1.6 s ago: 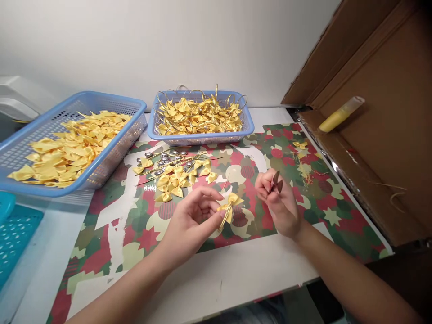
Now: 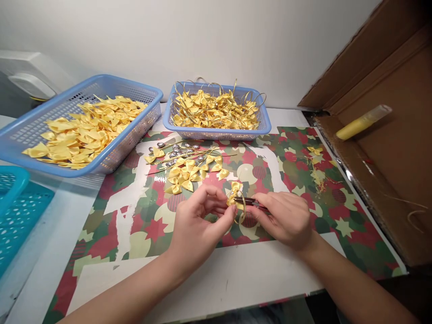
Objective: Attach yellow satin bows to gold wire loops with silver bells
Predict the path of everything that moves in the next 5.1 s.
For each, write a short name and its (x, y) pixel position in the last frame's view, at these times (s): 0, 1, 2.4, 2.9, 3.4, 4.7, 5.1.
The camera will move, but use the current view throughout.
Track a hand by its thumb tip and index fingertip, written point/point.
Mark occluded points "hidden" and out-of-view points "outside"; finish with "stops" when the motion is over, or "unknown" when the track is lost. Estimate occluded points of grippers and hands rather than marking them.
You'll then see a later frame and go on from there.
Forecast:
pink-handled thread snips: (255, 203) hidden (268, 166) (272, 170) (279, 177) stops
yellow satin bow with gold loop: (236, 196) (242, 211) hidden hidden hidden hidden hidden
needle with yellow thread: hidden hidden hidden hidden (217, 194) (217, 206) (218, 207)
left hand: (234, 207)/(225, 206) (237, 209)/(243, 211) (216, 213)/(210, 208) (214, 206)/(215, 203) (211, 197)/(200, 214) (226, 216)/(220, 215) (217, 203)/(213, 208)
right hand: (248, 206)/(253, 207) (251, 208)/(273, 222) (266, 167)/(269, 165) (240, 172)/(243, 177) (223, 198)/(225, 195) (220, 205)/(222, 208) (218, 208)/(224, 212)

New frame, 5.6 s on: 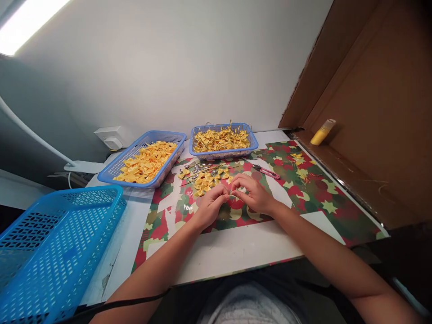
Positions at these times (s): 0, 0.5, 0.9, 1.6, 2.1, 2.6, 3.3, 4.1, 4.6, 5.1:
left hand: (229, 195)/(224, 202) (230, 197)/(225, 203) (228, 194)/(225, 200) (227, 191)/(222, 200) (218, 183)/(213, 193) (219, 182)/(213, 194) (222, 182)/(216, 196) (215, 180)/(212, 192) (230, 194)/(226, 199) (237, 195)/(231, 204)
right hand: (232, 190)/(234, 194) (229, 191)/(233, 195) (231, 191)/(228, 195) (230, 194)/(232, 197) (230, 198)/(235, 202) (231, 209)/(236, 206) (226, 195)/(228, 202) (232, 197)/(231, 206) (233, 187)/(231, 194) (230, 188)/(230, 195)

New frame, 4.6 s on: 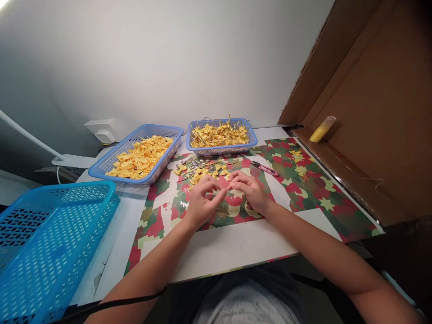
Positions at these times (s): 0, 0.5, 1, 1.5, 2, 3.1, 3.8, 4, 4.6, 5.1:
needle with yellow thread: (227, 188) (231, 190) (226, 186) (223, 187) (225, 188) (230, 192) (231, 192) (229, 193) (240, 181) (224, 193)
left hand: (229, 190)/(224, 196) (236, 192)/(229, 201) (227, 183)/(228, 185) (223, 180)/(222, 184) (219, 182)/(212, 177) (229, 189)/(220, 204) (226, 190)/(216, 206) (230, 191)/(222, 207) (224, 196)/(223, 203) (225, 193)/(223, 204)
right hand: (231, 183)/(229, 191) (229, 184)/(228, 192) (226, 189)/(227, 196) (225, 192)/(226, 198) (232, 190)/(232, 196) (236, 191)/(233, 196) (240, 192)/(237, 191) (232, 193)/(233, 195) (258, 169)/(259, 174) (229, 197)/(225, 186)

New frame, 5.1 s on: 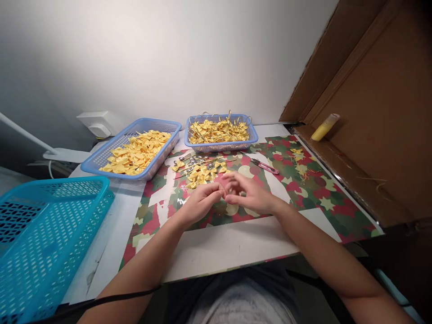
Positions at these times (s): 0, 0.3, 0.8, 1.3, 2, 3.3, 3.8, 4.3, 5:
needle with yellow thread: (222, 192) (227, 182) (236, 175) (235, 174) (233, 184) stops
left hand: (223, 192)/(221, 202) (214, 185)/(211, 196) (219, 175)/(230, 168) (232, 168)/(236, 172) (234, 180)/(230, 192) (229, 185)/(224, 194) (229, 184)/(222, 191) (230, 183)/(224, 192) (228, 172)/(218, 188)
right hand: (227, 196)/(224, 184) (241, 174)/(249, 186) (243, 173)/(247, 187) (239, 176)/(244, 187) (233, 186)/(235, 184) (235, 184)/(240, 187) (235, 184)/(237, 185) (231, 186)/(236, 187) (237, 194)/(243, 195)

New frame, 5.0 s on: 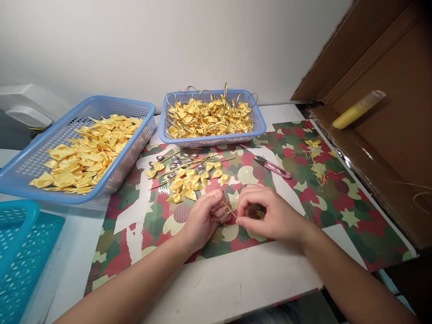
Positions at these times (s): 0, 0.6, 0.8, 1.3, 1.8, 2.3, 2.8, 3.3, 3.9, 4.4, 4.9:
needle with yellow thread: (229, 210) (229, 207) (230, 205) (228, 201) (228, 203) (228, 202) (227, 198) (227, 199) (229, 199) (230, 196) (231, 196)
left hand: (225, 191)/(211, 210) (229, 193)/(215, 212) (231, 196)/(219, 214) (230, 193)/(216, 212) (227, 191)/(216, 211) (229, 192)/(219, 210) (217, 184)/(211, 204) (218, 182)/(211, 203) (227, 193)/(223, 214) (224, 187)/(215, 208) (223, 186)/(213, 208)
right hand: (238, 218)/(247, 224) (235, 212)/(240, 206) (237, 212)/(239, 212) (239, 204)/(236, 209) (238, 205)/(235, 211) (238, 200)/(234, 206) (239, 203)/(237, 209) (239, 208)/(241, 208) (236, 204)/(236, 211) (242, 201)/(242, 208) (245, 202)/(246, 209)

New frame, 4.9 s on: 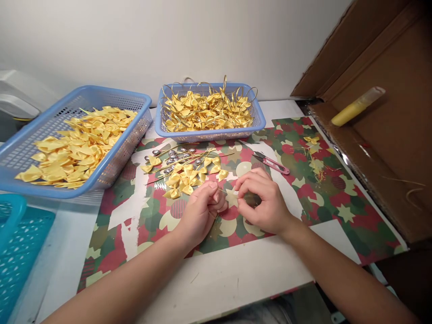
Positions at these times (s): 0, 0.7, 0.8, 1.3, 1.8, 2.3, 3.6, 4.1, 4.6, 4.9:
pink-handled thread snips: (271, 163) (271, 163) (271, 163) (271, 163) (271, 163) (271, 163) (271, 163) (269, 162) (250, 179) (243, 189)
needle with yellow thread: (229, 192) (233, 190) (233, 189) (233, 194) (242, 208) (241, 206) (238, 198) (234, 200) (226, 191) (222, 185)
left hand: (221, 181)/(210, 203) (220, 180)/(209, 202) (219, 180)/(209, 202) (220, 184)/(211, 206) (244, 223)/(217, 234) (241, 222)/(219, 232) (237, 196)/(231, 214) (234, 197)/(223, 216) (223, 190)/(226, 209) (221, 189)/(225, 207)
right hand: (243, 198)/(245, 205) (249, 195)/(252, 203) (250, 195)/(253, 203) (249, 194)/(251, 202) (246, 187)/(246, 195) (247, 184)/(246, 191) (241, 190)/(242, 201) (266, 165)/(278, 161) (254, 177)/(246, 190) (245, 182)/(249, 202)

